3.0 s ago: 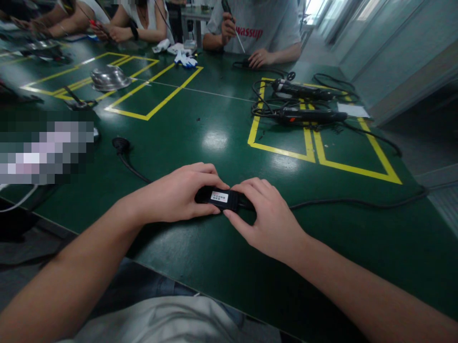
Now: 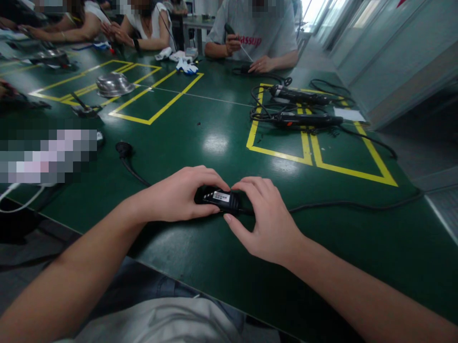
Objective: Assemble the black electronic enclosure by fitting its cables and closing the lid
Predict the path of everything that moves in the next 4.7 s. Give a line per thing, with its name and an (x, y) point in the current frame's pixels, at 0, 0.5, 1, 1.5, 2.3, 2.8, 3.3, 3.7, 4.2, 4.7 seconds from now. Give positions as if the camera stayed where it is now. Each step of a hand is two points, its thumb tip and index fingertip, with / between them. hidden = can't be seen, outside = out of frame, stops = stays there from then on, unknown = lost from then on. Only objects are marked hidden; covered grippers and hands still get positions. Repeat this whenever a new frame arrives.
left hand: (217, 208)/(227, 197) (215, 215)/(228, 201) (212, 215)/(222, 202) (213, 214)/(221, 202) (213, 215)/(220, 203) (213, 215)/(220, 203) (214, 216)/(221, 203) stops
right hand: (230, 211)/(229, 194) (229, 214)/(228, 201) (228, 215)/(228, 203) (228, 214)/(228, 205) (228, 214)/(228, 206) (228, 213)/(228, 205) stops

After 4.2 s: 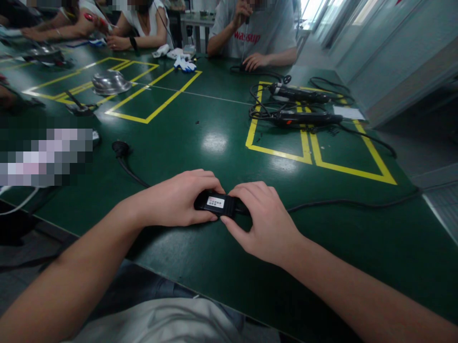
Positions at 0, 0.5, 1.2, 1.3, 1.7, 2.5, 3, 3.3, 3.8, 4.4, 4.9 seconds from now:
black enclosure lid with white label: (215, 203) (215, 202) (208, 174) stops
left hand: (213, 215)/(220, 203) (216, 212)/(221, 200) (209, 183)/(209, 172) (210, 191)/(203, 186) (203, 205)/(194, 200) (206, 199)/(191, 199) (201, 199)/(192, 199) (198, 201)/(192, 201) (198, 202)/(192, 203) (200, 198)/(192, 202) (207, 181)/(217, 166)
right hand: (227, 213)/(226, 203) (227, 213)/(227, 202) (235, 206)/(235, 210) (235, 207)/(235, 211) (236, 208)/(233, 210) (238, 204)/(236, 209) (241, 205)/(238, 210) (241, 204)/(238, 212) (240, 205)/(238, 213) (239, 204)/(240, 213) (240, 208)/(233, 200)

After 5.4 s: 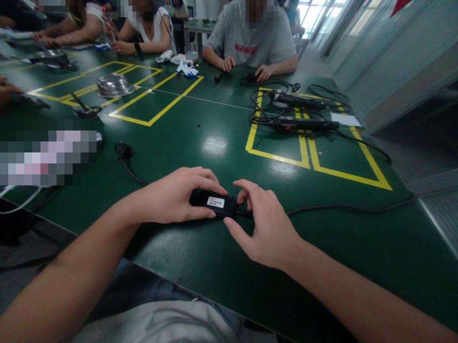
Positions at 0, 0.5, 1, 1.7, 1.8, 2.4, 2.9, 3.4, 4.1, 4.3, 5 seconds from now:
right hand: (231, 216)/(232, 189) (228, 214)/(230, 205) stops

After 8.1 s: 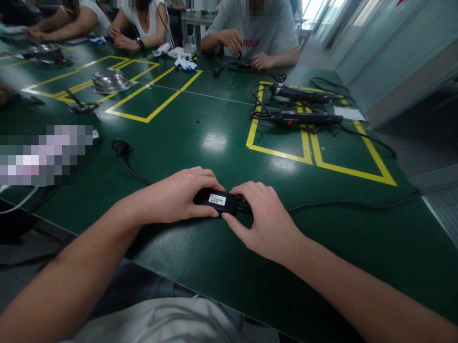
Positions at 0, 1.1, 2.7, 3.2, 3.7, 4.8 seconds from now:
black enclosure base with circuit board and cables: (217, 209) (217, 208) (226, 209) (227, 208) hidden (217, 210)

